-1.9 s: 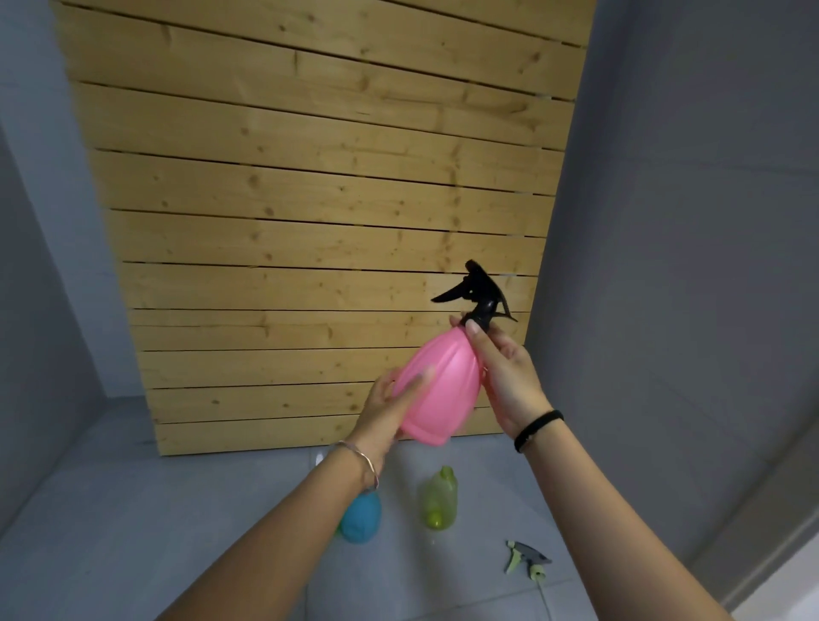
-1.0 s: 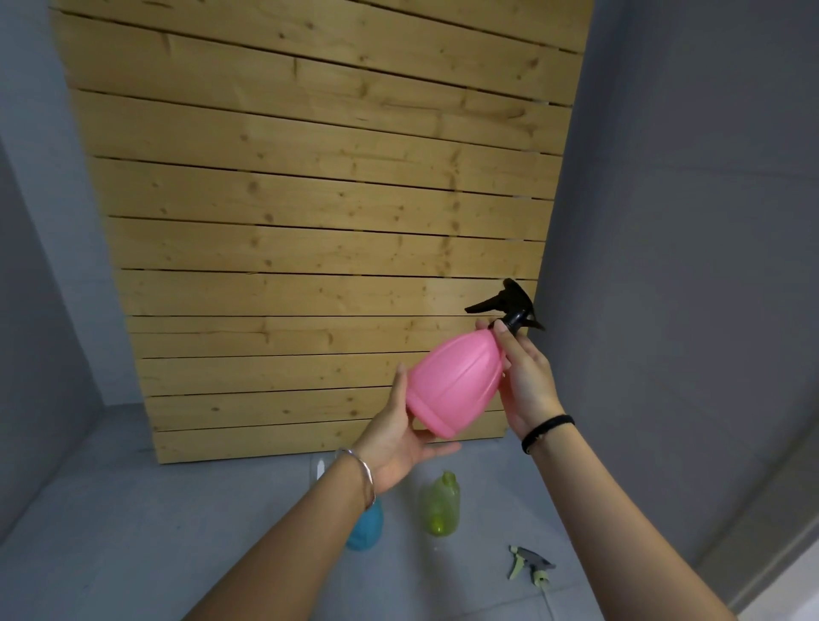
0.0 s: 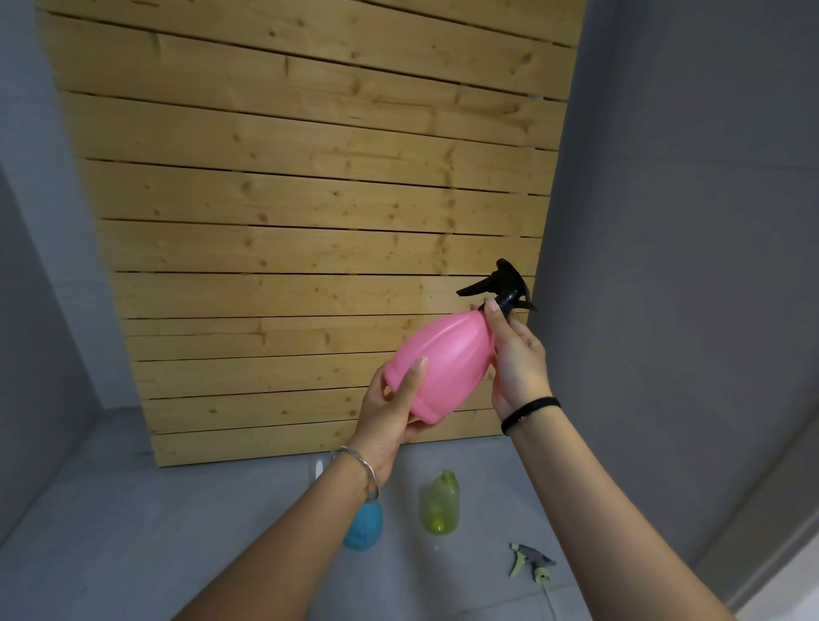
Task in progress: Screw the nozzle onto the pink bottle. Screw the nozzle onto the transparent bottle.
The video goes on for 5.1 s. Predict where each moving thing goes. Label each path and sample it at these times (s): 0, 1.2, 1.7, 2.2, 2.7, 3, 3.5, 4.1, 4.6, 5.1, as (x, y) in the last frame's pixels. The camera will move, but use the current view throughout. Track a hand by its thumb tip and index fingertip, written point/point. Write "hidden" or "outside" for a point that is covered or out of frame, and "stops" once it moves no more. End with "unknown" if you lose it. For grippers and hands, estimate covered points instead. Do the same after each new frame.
pink plastic bottle: (443, 365) (407, 469) (403, 505) (401, 517) stops
black spray nozzle: (503, 283) (414, 414) (409, 457) (399, 470) (402, 471) stops
transparent yellow-green bottle: (440, 503) (440, 503) (440, 503) (440, 503) (440, 503) (440, 503) (441, 499) (482, 510) (477, 524) (476, 508)
grey and green spray nozzle: (532, 560) (532, 560) (532, 560) (532, 560) (532, 560) (532, 560) (532, 560) (532, 560) (531, 558) (530, 500)
left hand: (427, 364)/(419, 356) (370, 460)/(350, 434) (371, 468)/(355, 463) (367, 474)/(356, 473) (367, 467)/(353, 464) (382, 444)/(361, 436) (422, 437)/(409, 426) (494, 517)/(477, 490) (494, 522)/(479, 510) (494, 506)/(476, 494)
right hand: (486, 301)/(477, 300) (409, 413)/(405, 428) (405, 460)/(404, 475) (399, 475)/(398, 488) (401, 476)/(399, 486) (411, 465)/(415, 459) (447, 485)/(449, 477) (508, 478)/(503, 477) (535, 552)/(556, 571) (531, 510)/(539, 513)

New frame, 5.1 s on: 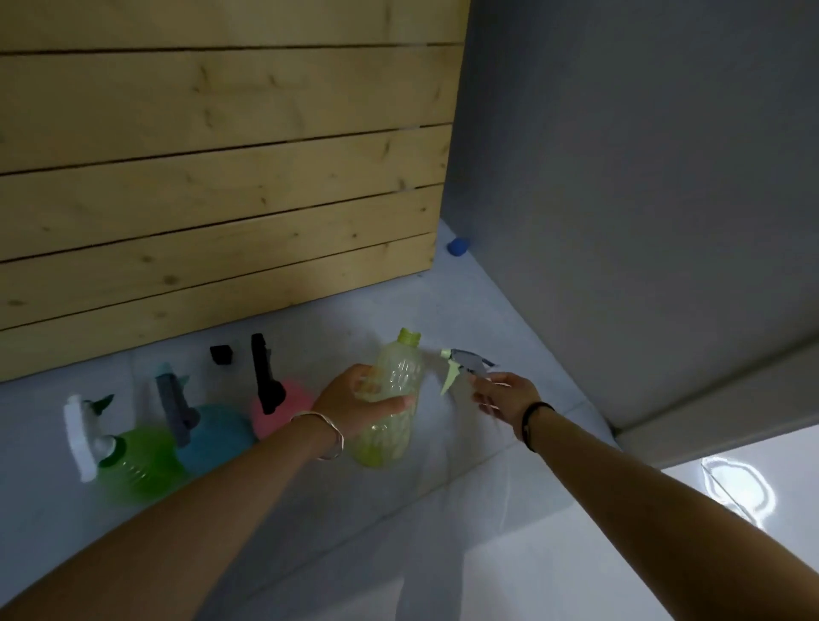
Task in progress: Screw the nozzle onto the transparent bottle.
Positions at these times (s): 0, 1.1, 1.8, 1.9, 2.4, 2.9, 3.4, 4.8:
left hand: (413, 402)/(387, 379) (159, 468)/(68, 346) (206, 533)/(107, 335) (216, 542)/(108, 321) unknown

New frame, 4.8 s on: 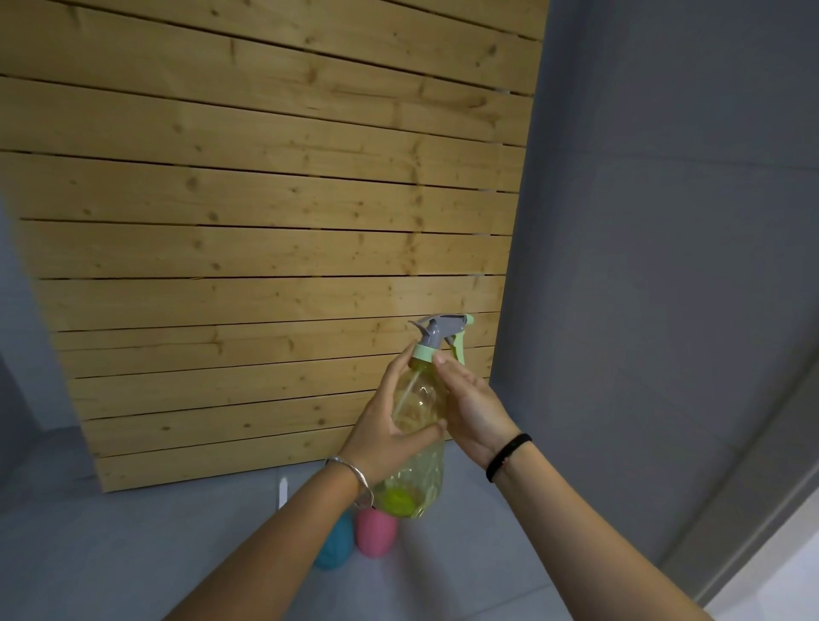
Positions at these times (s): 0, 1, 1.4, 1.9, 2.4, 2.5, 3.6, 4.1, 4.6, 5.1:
transparent yellow-green bottle: (415, 438) (439, 410) (443, 422) (434, 439) (412, 444) (417, 448) (392, 441) (393, 447) (437, 467) (414, 495)
grey and green spray nozzle: (443, 333) (487, 318) (474, 324) (448, 325) (438, 332) (437, 335) (432, 337) (424, 363) (443, 421) (421, 460)
left hand: (446, 426)/(420, 342) (458, 431)/(431, 403) (466, 443)/(433, 399) (453, 420)/(449, 404) (444, 430)/(427, 394) (443, 434)/(434, 402) (432, 437)/(419, 391) (431, 452)/(411, 400) (392, 461)/(369, 428) (382, 466)/(375, 497)
right hand: (430, 355)/(412, 351) (459, 333)/(456, 338) (456, 344)/(450, 350) (441, 349)/(426, 353) (427, 364)/(422, 363) (427, 366)/(425, 360) (413, 372)/(409, 359) (424, 361)/(403, 376) (433, 427)/(436, 439) (414, 468)/(414, 475)

